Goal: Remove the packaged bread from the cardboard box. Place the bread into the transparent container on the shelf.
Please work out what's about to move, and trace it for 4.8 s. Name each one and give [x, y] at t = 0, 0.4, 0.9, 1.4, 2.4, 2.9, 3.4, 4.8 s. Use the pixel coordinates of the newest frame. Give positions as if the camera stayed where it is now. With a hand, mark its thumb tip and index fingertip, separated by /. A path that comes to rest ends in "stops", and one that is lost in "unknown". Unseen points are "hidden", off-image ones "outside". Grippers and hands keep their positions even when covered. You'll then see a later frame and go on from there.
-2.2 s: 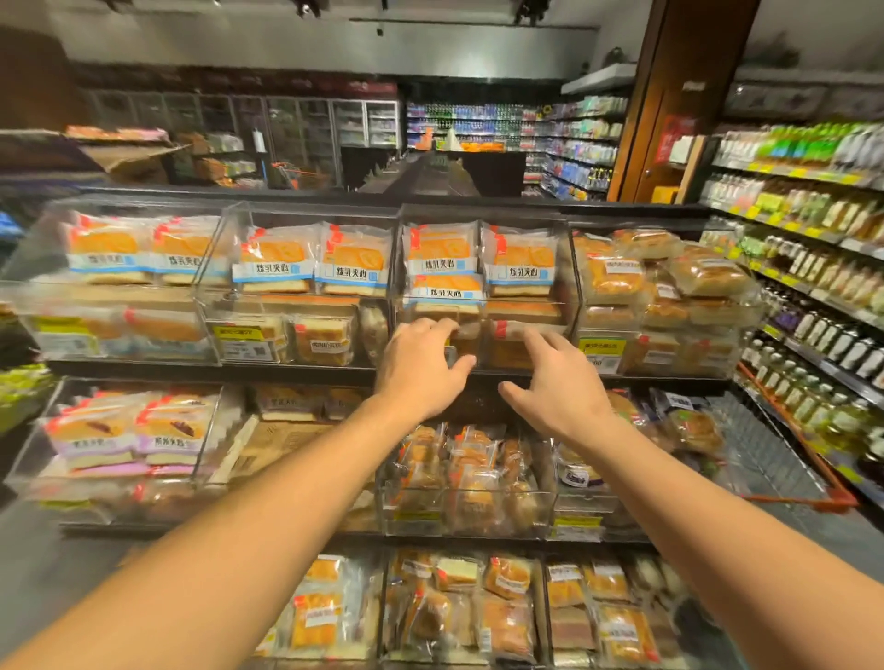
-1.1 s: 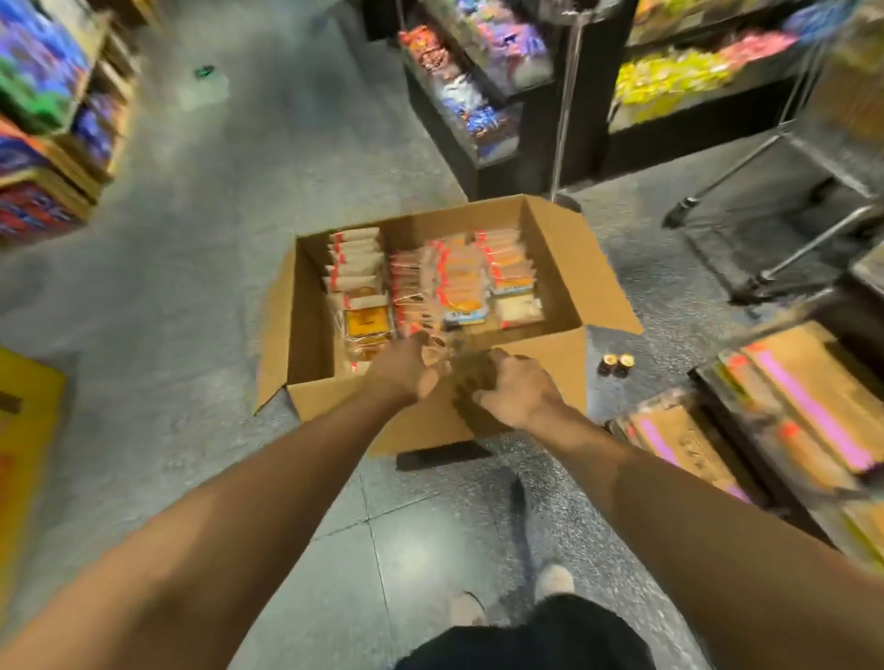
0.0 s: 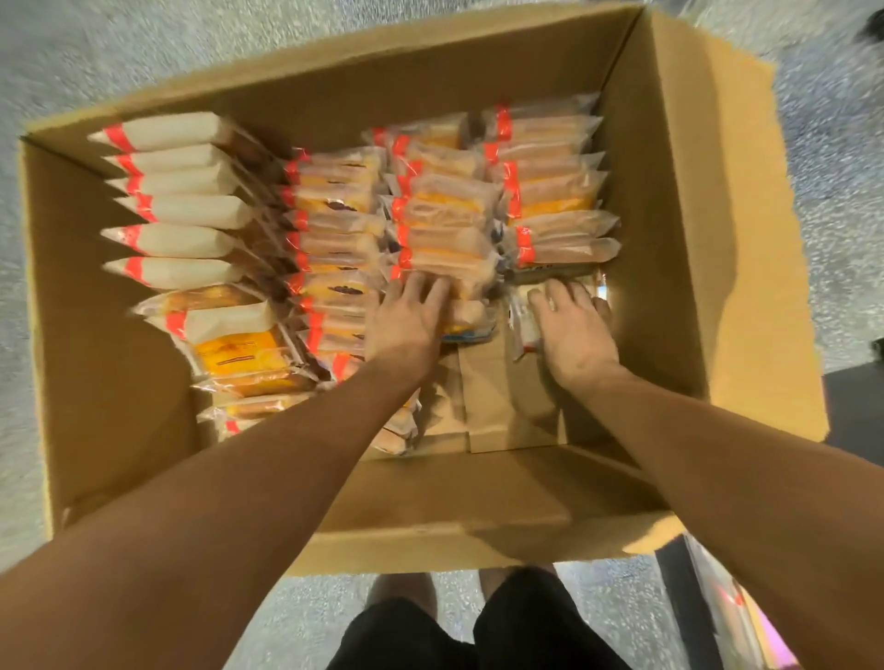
bread packet with blue label: [460, 319] [466, 308] [472, 314] [606, 594] hidden hidden hidden hidden
bread packet with blue label: [539, 318] [544, 356] [545, 350] outside hidden hidden hidden hidden
left hand: [430, 325]/[440, 281] [440, 327]/[451, 284] [437, 325]/[452, 297] [540, 465]/[585, 421] unknown
right hand: [553, 336]/[534, 296] [549, 338]/[556, 317] [547, 351]/[573, 330] [772, 614]/[846, 586] unknown

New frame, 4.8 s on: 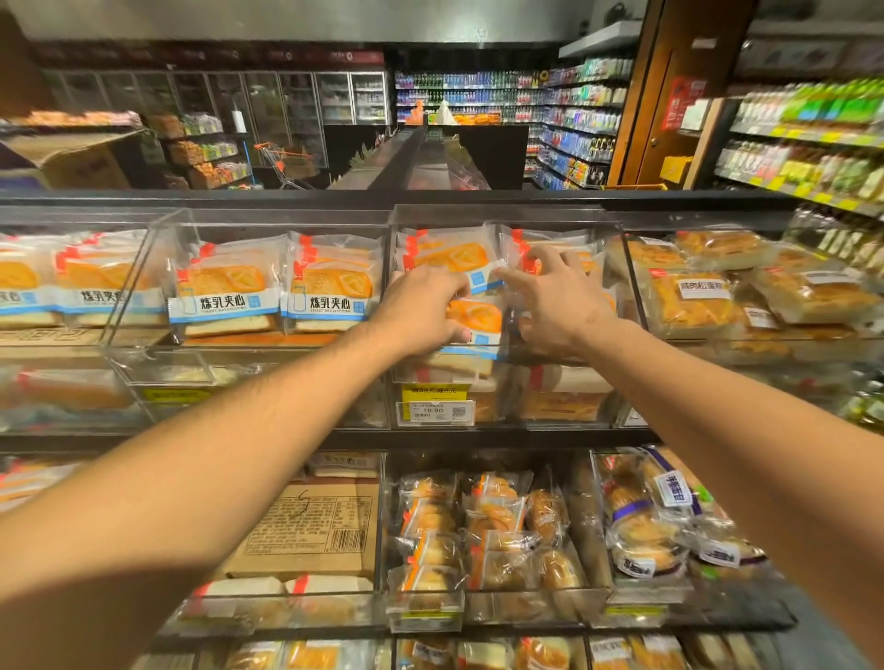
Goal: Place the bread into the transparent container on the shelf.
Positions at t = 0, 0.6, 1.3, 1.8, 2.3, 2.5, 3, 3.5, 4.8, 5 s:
bread packet with blue label: [550, 307] [566, 309] [566, 309] [566, 309] [566, 309] [532, 291] [554, 290] [549, 291] [559, 305] [559, 305]
bread packet with blue label: [460, 327] [453, 314] [456, 301] [456, 291] [456, 291] [462, 292] [437, 312] stops
left hand: [476, 334]/[464, 296] [466, 332]/[454, 280] [465, 323]/[452, 273] [466, 337]/[454, 261] [456, 337]/[451, 254] [478, 317]/[460, 259] [538, 336]/[510, 298] [528, 326]/[500, 303] outside/[337, 626] outside
right hand: [519, 313]/[497, 265] [475, 339]/[485, 283] [471, 323]/[478, 272] [474, 310]/[477, 256] [472, 325]/[489, 254] [499, 331]/[520, 250] [556, 314]/[554, 266] [558, 330]/[565, 258] outside/[407, 612] outside

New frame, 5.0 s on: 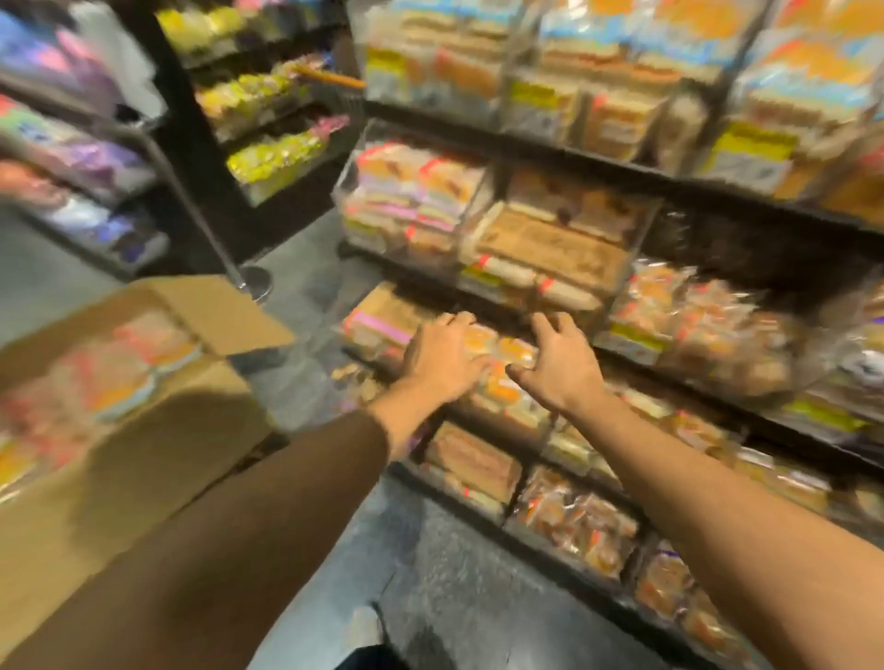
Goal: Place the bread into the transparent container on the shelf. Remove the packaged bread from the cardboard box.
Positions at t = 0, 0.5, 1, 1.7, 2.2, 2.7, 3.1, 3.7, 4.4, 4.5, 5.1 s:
bread packet with blue label: hidden [110, 389] [110, 389] [125, 388] [108, 366] [100, 260] [266, 128] outside outside outside outside
bread packet with blue label: hidden [161, 349] [161, 349] [164, 349] [147, 337] [139, 245] [316, 129] outside outside outside outside
left hand: [495, 363]/[471, 328] [129, 447]/[110, 426] [69, 383]/[51, 371] [110, 406]/[107, 388] [94, 377]/[94, 370] [84, 261]/[86, 251] [249, 134]/[248, 118] outside outside outside [383, 1]/outside
right hand: [503, 371]/[528, 329] [137, 452]/[158, 407] [102, 381]/[107, 357] [171, 349]/[161, 347] [161, 337]/[154, 334] [148, 248]/[152, 242] [333, 161]/[331, 133] outside outside outside [421, 6]/outside

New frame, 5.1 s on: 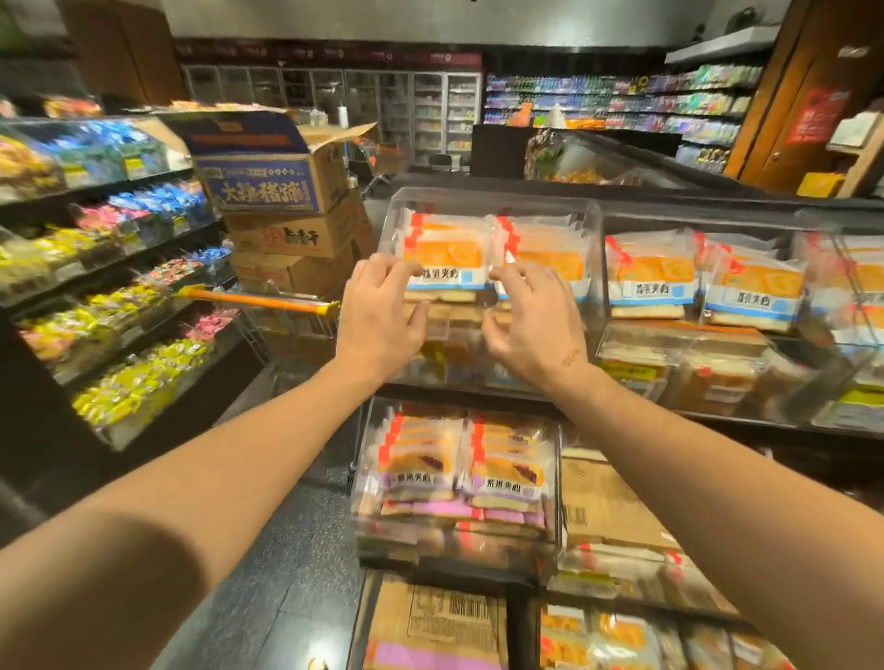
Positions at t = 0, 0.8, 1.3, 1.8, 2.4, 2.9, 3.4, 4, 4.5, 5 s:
bread packet with blue label: hidden outside outside outside outside outside [672, 524] [679, 266] [660, 282] [663, 281]
bread packet with blue label: hidden outside outside outside outside outside outside [864, 282] [815, 283] [807, 286]
left hand: [423, 307]/[415, 276] outside outside outside outside outside [659, 531]/[652, 496] [689, 261]/[691, 238] [665, 283]/[673, 245] [654, 308]/[683, 245]
right hand: [489, 315]/[494, 280] outside outside outside outside outside outside [869, 282]/[862, 261] [817, 297]/[809, 265] [773, 308]/[786, 267]

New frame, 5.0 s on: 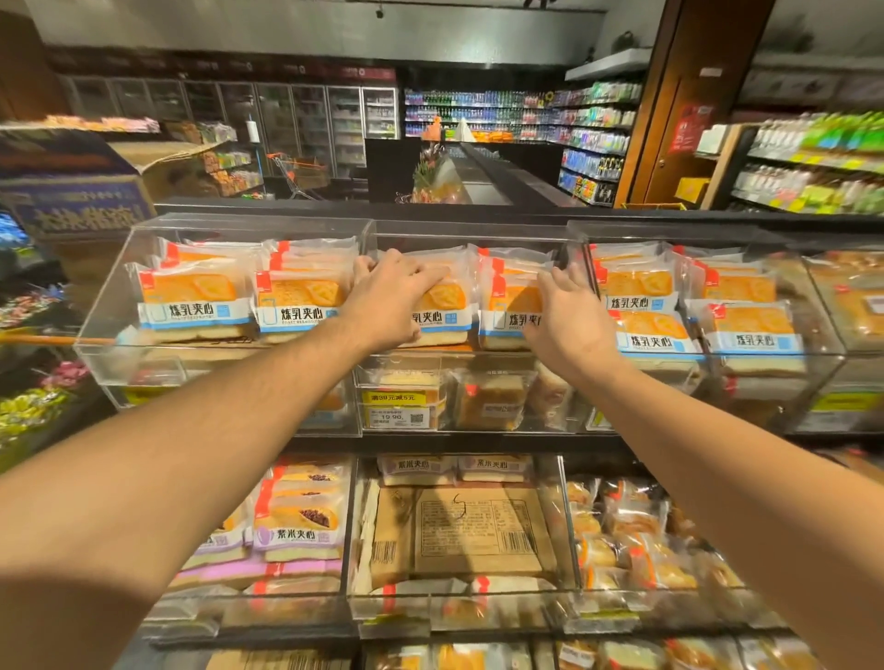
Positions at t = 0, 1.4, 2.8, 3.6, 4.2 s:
bread packet with blue label: [514, 303] hidden hidden [533, 305] [533, 305]
bread packet with blue label: outside outside outside outside [752, 287]
left hand: [425, 329]/[444, 263] outside outside outside [730, 291]/[727, 251]
right hand: [531, 320]/[542, 279] outside outside outside outside

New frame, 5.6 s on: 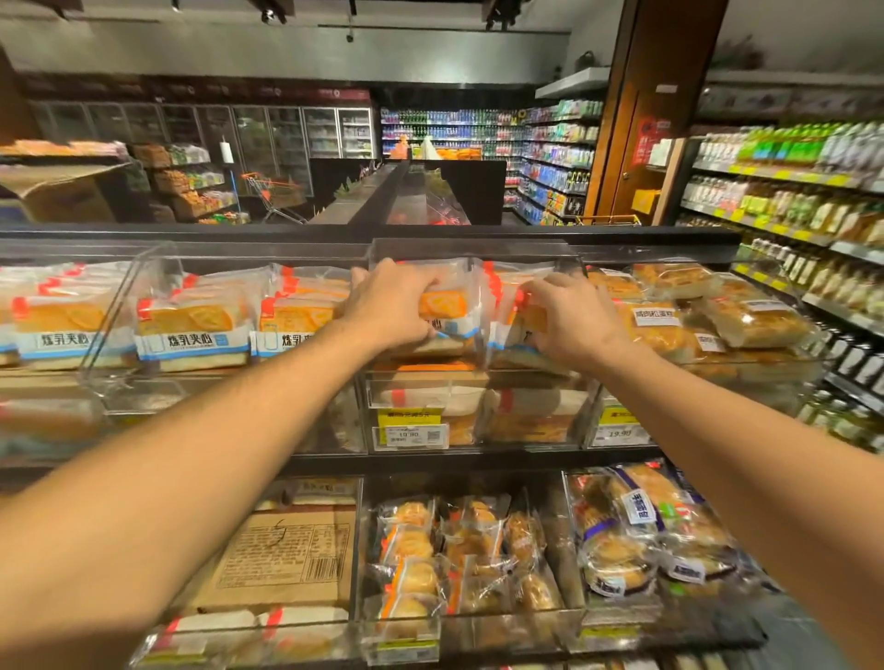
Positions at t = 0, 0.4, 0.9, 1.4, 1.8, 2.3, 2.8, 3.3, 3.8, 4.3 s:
bread packet with blue label: [442, 309] [435, 341] [427, 356] [412, 366] hidden hidden hidden hidden hidden hidden
bread packet with blue label: [522, 321] [519, 337] [519, 339] [521, 369] hidden hidden hidden hidden hidden hidden
left hand: [437, 331]/[436, 283] [443, 347]/[433, 311] [438, 346]/[419, 306] [371, 468]/[351, 410] outside unknown
right hand: [529, 338]/[522, 288] [500, 364]/[511, 297] [481, 345]/[499, 295] [395, 513]/[427, 444] outside unknown

